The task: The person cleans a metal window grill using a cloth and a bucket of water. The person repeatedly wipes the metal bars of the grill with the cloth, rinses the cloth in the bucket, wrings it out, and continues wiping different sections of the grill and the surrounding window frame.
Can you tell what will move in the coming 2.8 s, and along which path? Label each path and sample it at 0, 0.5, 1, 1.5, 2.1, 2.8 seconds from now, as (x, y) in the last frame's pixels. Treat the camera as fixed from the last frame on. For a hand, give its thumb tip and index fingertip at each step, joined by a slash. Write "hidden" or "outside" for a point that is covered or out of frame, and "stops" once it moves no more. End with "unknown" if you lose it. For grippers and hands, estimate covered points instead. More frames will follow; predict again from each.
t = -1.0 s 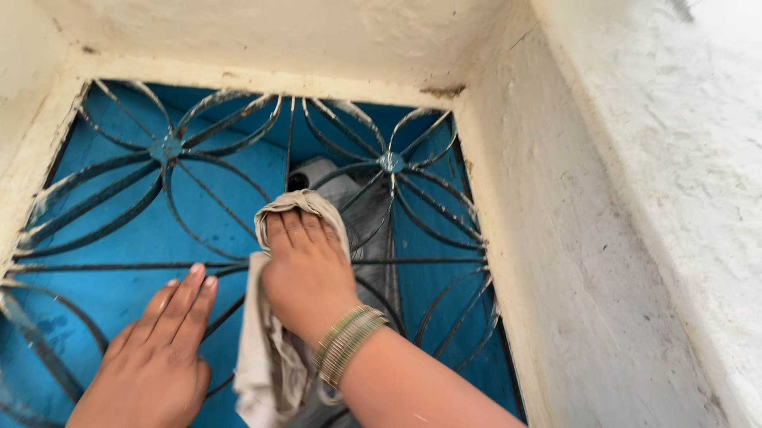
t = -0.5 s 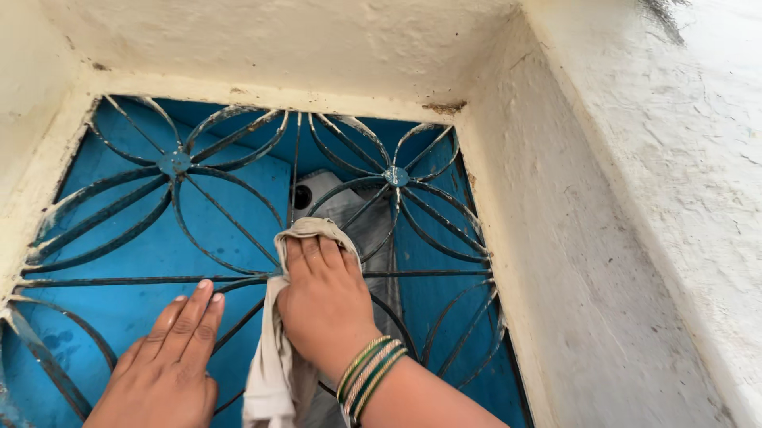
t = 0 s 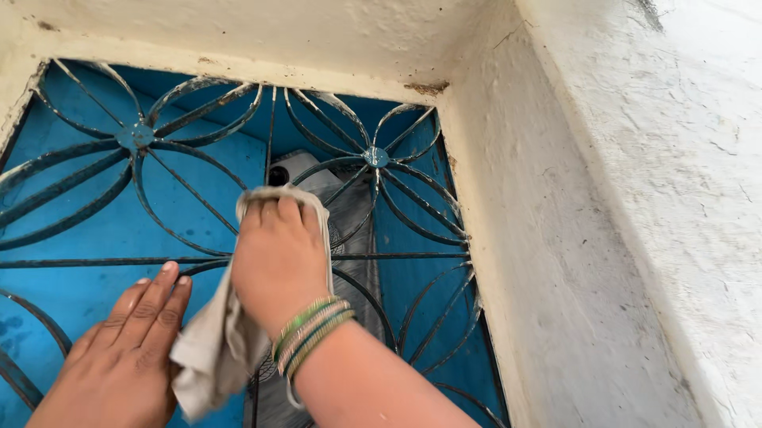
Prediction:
beige cleaning cloth: (232, 311) outside outside outside outside outside
left hand: (157, 348)/(175, 285) (175, 402)/(193, 327) outside/(260, 413) outside/(244, 427) outside (407, 416)/(413, 396)
right hand: (245, 245)/(256, 215) (303, 378)/(292, 326) (302, 398)/(305, 396) outside/(304, 379) outside outside

